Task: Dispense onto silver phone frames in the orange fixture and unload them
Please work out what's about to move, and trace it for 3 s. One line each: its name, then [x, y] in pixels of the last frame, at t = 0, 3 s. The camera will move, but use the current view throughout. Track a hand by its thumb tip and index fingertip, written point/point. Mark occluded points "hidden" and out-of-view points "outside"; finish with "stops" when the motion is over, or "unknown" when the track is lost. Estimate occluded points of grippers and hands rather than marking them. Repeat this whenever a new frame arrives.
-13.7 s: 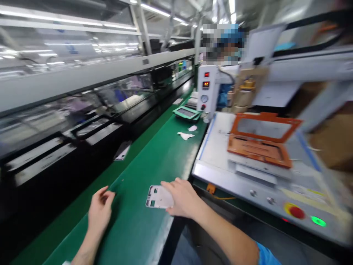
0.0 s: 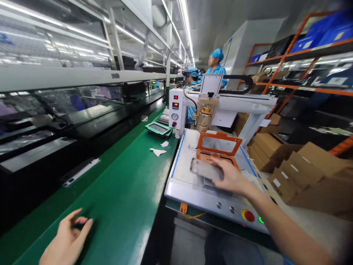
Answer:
silver phone frame: [207, 170] [215, 148]
left hand: [91, 216]/[83, 210] [125, 192]/[122, 191]

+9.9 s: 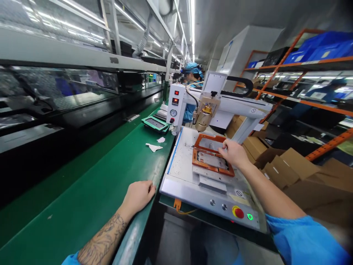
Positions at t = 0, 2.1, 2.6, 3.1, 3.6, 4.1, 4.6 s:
silver phone frame: hidden hidden hidden outside [95, 226] [145, 205] [212, 159]
orange hinged fixture lid: [212, 145] hidden hidden [221, 146] stops
left hand: [154, 185]/[150, 193] outside unknown

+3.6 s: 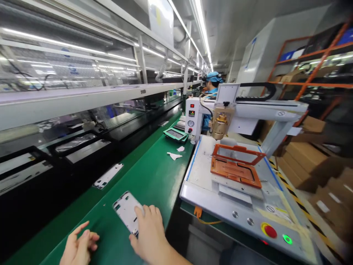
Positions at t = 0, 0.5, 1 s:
silver phone frame: [131, 214] [165, 203] [231, 167]
left hand: [89, 227]/[88, 222] [91, 198]/[90, 197] [127, 182]/[126, 180]
right hand: [128, 240]/[135, 209] [171, 220]/[170, 192] [239, 177]/[233, 159]

